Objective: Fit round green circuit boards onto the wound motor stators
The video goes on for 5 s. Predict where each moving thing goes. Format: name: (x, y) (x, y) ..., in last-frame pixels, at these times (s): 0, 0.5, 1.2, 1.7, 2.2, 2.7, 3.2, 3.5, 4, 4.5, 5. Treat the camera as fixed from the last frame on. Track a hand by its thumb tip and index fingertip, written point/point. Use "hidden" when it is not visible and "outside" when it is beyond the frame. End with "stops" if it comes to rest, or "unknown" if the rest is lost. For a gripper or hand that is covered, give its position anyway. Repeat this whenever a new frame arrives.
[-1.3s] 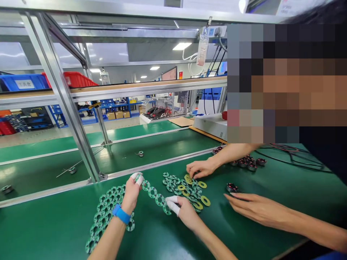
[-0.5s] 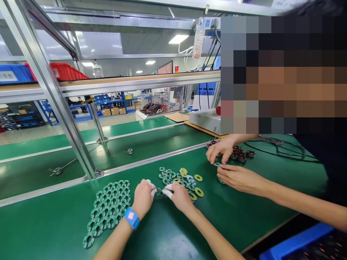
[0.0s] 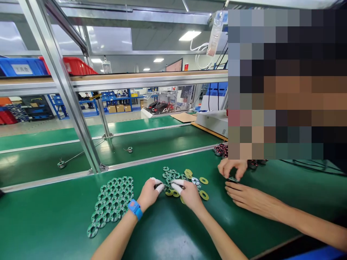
strip of round green circuit boards: (130, 193) (130, 193) (130, 193) (137, 187) (152, 189) (158, 191) (161, 186) (158, 190) (158, 189) hidden hidden
strip of round green circuit boards: (123, 196) (123, 196) (123, 196) (123, 196) (123, 196) (123, 196) (123, 196) (123, 196) (123, 196) (123, 198) (134, 190)
left hand: (162, 186)/(165, 188) (164, 188)/(166, 190) (141, 176)/(139, 170) (134, 166)/(133, 166) (144, 183)/(145, 174) (153, 189)/(153, 192) (157, 186)/(158, 190) (152, 188)/(155, 190) (157, 186)/(160, 189) (128, 174)/(125, 171) (131, 168)/(130, 167)
right hand: (173, 184)/(169, 182) (175, 183)/(174, 183) (175, 186)/(175, 180) (152, 196)/(149, 195) (161, 191)/(157, 190) (163, 187)/(162, 188) (166, 184)/(162, 183) (166, 185)/(163, 185) (165, 183)/(163, 185) (155, 195)/(151, 186) (162, 182)/(158, 182)

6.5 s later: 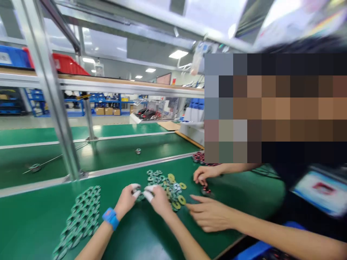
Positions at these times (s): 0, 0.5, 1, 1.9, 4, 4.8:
strip of round green circuit boards: (94, 209) hidden hidden (90, 215) hidden hidden
right hand: (143, 192)/(143, 192) (195, 185)/(192, 178) (146, 194)/(148, 193) (138, 199)/(133, 198) unknown

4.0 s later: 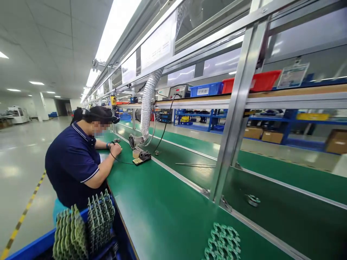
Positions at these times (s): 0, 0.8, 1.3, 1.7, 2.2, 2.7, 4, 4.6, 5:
strip of round green circuit boards: (233, 249) (233, 249) (233, 249) (233, 249) outside outside hidden hidden outside

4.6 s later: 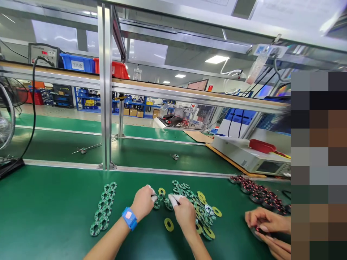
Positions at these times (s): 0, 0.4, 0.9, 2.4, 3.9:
strip of round green circuit boards: (108, 206) (108, 206) (108, 207) (160, 199) (164, 199)
left hand: (154, 196)/(155, 200) (157, 201)/(158, 204) (117, 183)/(117, 181) (154, 196)/(155, 201) (162, 195)/(162, 198)
right hand: (172, 195)/(170, 197) (168, 198)/(166, 199) (153, 210)/(147, 203) (172, 197)/(168, 194) (165, 196)/(162, 200)

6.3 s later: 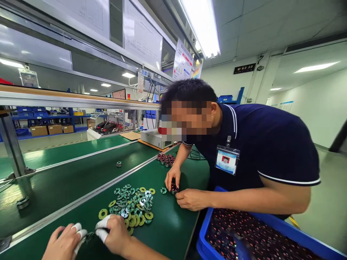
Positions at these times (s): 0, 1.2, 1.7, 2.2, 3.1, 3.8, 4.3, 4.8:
strip of round green circuit boards: (90, 235) (89, 233) (82, 236) (77, 258) hidden hidden hidden hidden
left hand: (69, 249)/(82, 237) (92, 227)/(95, 228) (93, 228)/(97, 219) (100, 228)/(102, 223) (153, 213)/(145, 195) (219, 242)/(219, 249) (216, 246)/(222, 244) (219, 248)/(225, 247)
right hand: (97, 233)/(93, 229) (107, 212)/(107, 212) unknown

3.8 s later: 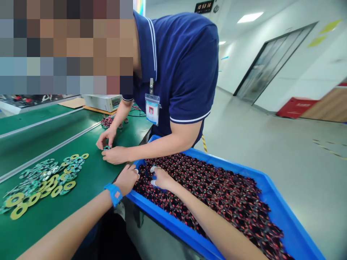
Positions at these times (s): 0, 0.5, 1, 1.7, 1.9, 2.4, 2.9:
handful of wound motor stators: (142, 176) (142, 176) (145, 173) (148, 173) (149, 175) (151, 176) (148, 173)
left hand: (134, 178)/(135, 182) (134, 180)/(140, 176) (136, 180)/(142, 177) (145, 183)/(146, 178) (145, 185)/(146, 180) (146, 188)/(149, 182) (139, 182)/(145, 180)
right hand: (149, 176)/(150, 172) (149, 175)/(150, 168) (148, 174)/(149, 168) (151, 176)/(151, 172) (154, 180)/(154, 174) (156, 182)/(154, 172) (152, 178)/(152, 172)

